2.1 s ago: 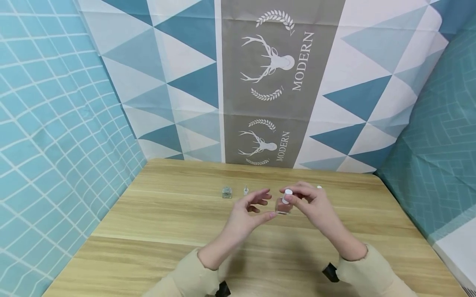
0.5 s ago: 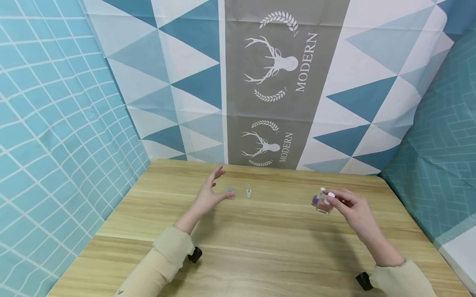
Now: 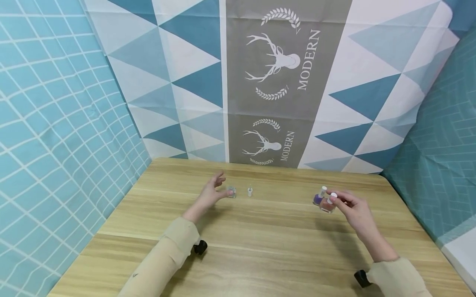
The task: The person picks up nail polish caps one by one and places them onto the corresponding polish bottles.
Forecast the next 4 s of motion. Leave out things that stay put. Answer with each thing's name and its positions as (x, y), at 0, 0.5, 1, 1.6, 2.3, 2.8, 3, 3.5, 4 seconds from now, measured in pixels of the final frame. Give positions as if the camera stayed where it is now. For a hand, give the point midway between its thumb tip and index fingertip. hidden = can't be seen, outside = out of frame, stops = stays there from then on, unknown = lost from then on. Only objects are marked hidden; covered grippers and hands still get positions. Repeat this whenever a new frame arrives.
left hand: (223, 183) (225, 187) (227, 191) stops
right hand: (327, 197) (328, 197) (327, 197) (326, 201) (327, 195) (304, 185) (295, 183) (275, 182) (264, 186)

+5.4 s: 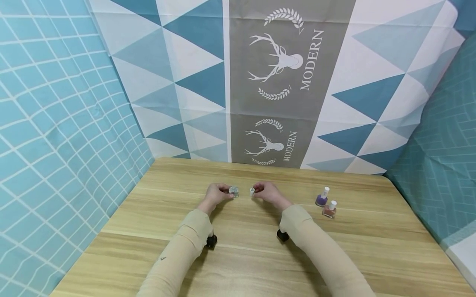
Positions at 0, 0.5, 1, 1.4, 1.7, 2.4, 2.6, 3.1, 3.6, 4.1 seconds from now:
grey-green nail polish bottle: (234, 191) (234, 191) (234, 191) (234, 189) (234, 185) (237, 176) (239, 174) (246, 177) (252, 182) (257, 195)
white nail polish brush cap: (252, 192) (252, 192) (255, 190) (262, 187) (268, 183) (285, 169) (292, 165) (307, 157) (309, 161) (306, 175)
left hand: (228, 194) (228, 194) (229, 192) (229, 190) (229, 187) (233, 178) (235, 176) (241, 176) (246, 183) (252, 196)
right hand: (248, 194) (248, 194) (251, 193) (258, 190) (264, 187) (281, 173) (288, 169) (302, 161) (305, 164) (304, 181)

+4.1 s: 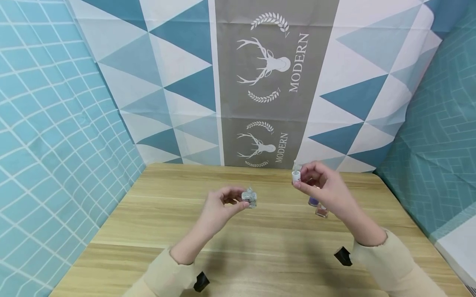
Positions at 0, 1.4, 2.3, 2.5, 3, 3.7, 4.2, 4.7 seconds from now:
grey-green nail polish bottle: (249, 198) (264, 213) (266, 215) (267, 215) (265, 216) (267, 217) stops
white nail polish brush cap: (296, 176) (291, 199) (288, 202) (287, 203) (285, 204) (281, 206) (277, 206) (276, 206)
left hand: (244, 199) (261, 215) (262, 217) (262, 217) (261, 217) (264, 218) stops
right hand: (295, 181) (288, 201) (284, 205) (284, 206) (281, 207) (277, 208) (274, 205) (272, 205)

